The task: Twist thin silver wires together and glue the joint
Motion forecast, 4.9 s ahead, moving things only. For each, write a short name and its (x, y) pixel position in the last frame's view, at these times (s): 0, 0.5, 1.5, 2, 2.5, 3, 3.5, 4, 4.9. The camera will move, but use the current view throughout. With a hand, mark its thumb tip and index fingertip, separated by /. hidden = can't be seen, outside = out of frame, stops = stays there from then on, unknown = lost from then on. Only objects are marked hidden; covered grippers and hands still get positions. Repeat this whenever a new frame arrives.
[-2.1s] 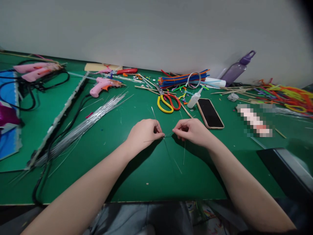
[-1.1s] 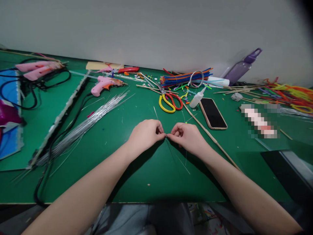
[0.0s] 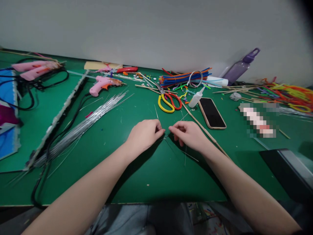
left hand: (165, 130)/(160, 134) (165, 131)/(159, 135) (167, 124)/(162, 131) (166, 125)/(160, 131) (169, 131)/(166, 133) (168, 133)/(166, 134) (166, 131)/(159, 132) stops
right hand: (169, 128)/(172, 134) (174, 128)/(174, 133) (174, 122)/(176, 129) (175, 122)/(173, 119) (172, 126)/(173, 128) (173, 126)/(175, 132) (175, 122)/(181, 133) (175, 148)/(166, 142) (169, 146)/(173, 149)

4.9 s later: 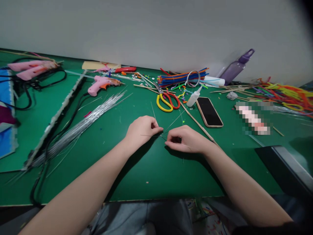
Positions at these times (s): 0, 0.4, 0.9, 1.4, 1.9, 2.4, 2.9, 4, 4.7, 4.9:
thin silver wires twisted together: (161, 135) (162, 135) (163, 127) (163, 125) (164, 124) (163, 122) (172, 126) (175, 120) (173, 114) (164, 107)
left hand: (163, 129)/(156, 132) (163, 129)/(156, 132) (164, 118)/(158, 125) (165, 116)/(159, 122) (163, 115)/(159, 121) (161, 112)/(159, 116) (168, 114)/(164, 120) (169, 119)/(169, 115) (164, 116)/(166, 117) (159, 110)/(159, 112)
right hand: (168, 144)/(171, 147) (169, 146)/(173, 149) (171, 125)/(169, 128) (176, 116)/(173, 120) (178, 113)/(175, 118) (172, 124)/(170, 121) (187, 115)/(181, 119) (188, 111)/(183, 115) (187, 110)/(180, 118) (190, 108)/(185, 115)

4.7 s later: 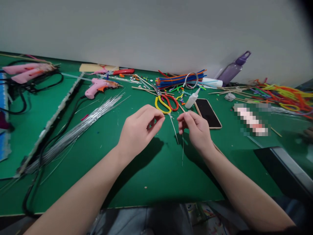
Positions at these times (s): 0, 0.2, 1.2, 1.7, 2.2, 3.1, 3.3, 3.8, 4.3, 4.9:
thin silver wires twisted together: (171, 117) (162, 110) (163, 116) (163, 115) (163, 114) (163, 115) (163, 115) (165, 114) (169, 119) (171, 117)
left hand: (162, 119)/(164, 121) (156, 114)/(157, 116) (157, 115)/(158, 118) (157, 116)/(158, 118) (157, 115)/(158, 117) (157, 115)/(158, 118) (156, 115)/(158, 118) (159, 116)/(159, 118) (164, 122)/(166, 122) (164, 121)/(164, 120)
right hand: (185, 113)/(178, 121) (188, 111)/(183, 117) (198, 116)/(214, 109) unknown

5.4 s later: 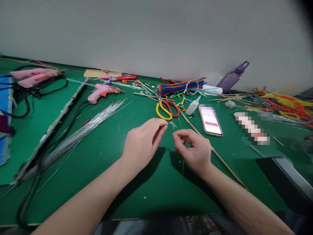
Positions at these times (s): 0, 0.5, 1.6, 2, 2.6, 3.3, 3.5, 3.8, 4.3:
thin silver wires twisted together: (173, 125) (174, 125) (175, 124) (174, 123) (174, 123) (171, 124) (173, 126) (173, 130) (174, 137)
left hand: (166, 129)/(166, 127) (165, 131)/(169, 125) (167, 131)/(171, 127) (166, 131)/(168, 125) (166, 130)/(166, 128) (162, 125)/(164, 124) (166, 128)/(167, 127) (170, 128)/(167, 131) (173, 133)/(170, 139)
right hand: (175, 137)/(174, 138) (175, 137)/(174, 137) (180, 133)/(179, 133) (179, 134)/(176, 133) (178, 135)/(176, 135) (192, 129)/(191, 125) (181, 134)/(180, 126) (181, 136)/(178, 130) (180, 140)/(176, 137)

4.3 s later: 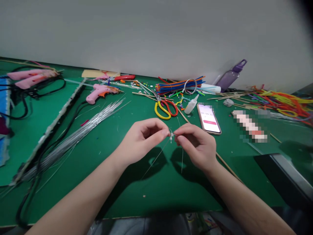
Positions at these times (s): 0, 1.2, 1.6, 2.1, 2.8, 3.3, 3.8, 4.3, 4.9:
thin silver wires twisted together: (172, 136) (174, 139) (174, 139) (173, 141) (174, 143) (174, 143) (172, 136) (172, 142) (169, 131)
left hand: (171, 131)/(168, 138) (174, 137)/(168, 140) (173, 137)/(168, 141) (174, 138)/(169, 144) (175, 141)/(168, 148) (175, 139)/(168, 147) (169, 131)/(168, 141) (172, 140)/(164, 146) (167, 127)/(162, 137)
right hand: (177, 139)/(173, 136) (178, 144)/(176, 141) (178, 143)/(175, 141) (180, 144)/(176, 145) (179, 146)/(176, 146) (178, 145)/(175, 146) (178, 135)/(175, 145) (175, 141)/(179, 152) (182, 131)/(178, 123)

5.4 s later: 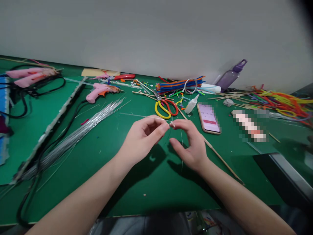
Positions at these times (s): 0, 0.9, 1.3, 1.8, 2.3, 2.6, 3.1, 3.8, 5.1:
thin silver wires twisted together: (171, 125) (161, 122) (169, 123) (166, 122) (167, 123) (169, 126) (169, 129) (172, 131) (176, 136)
left hand: (172, 125)/(168, 131) (158, 121)/(157, 132) (167, 125)/(168, 131) (165, 123)/(165, 130) (164, 124)/(165, 132) (167, 128)/(168, 135) (169, 129)/(169, 138) (173, 134)/(171, 138) (175, 139)/(174, 144)
right hand: (171, 141)/(172, 127) (182, 126)/(176, 127) (183, 123)/(176, 120) (211, 117)/(208, 115) (216, 110)/(213, 106) (184, 128)/(179, 127) (173, 134)/(171, 138) (174, 137)/(172, 142) (176, 136)/(175, 134)

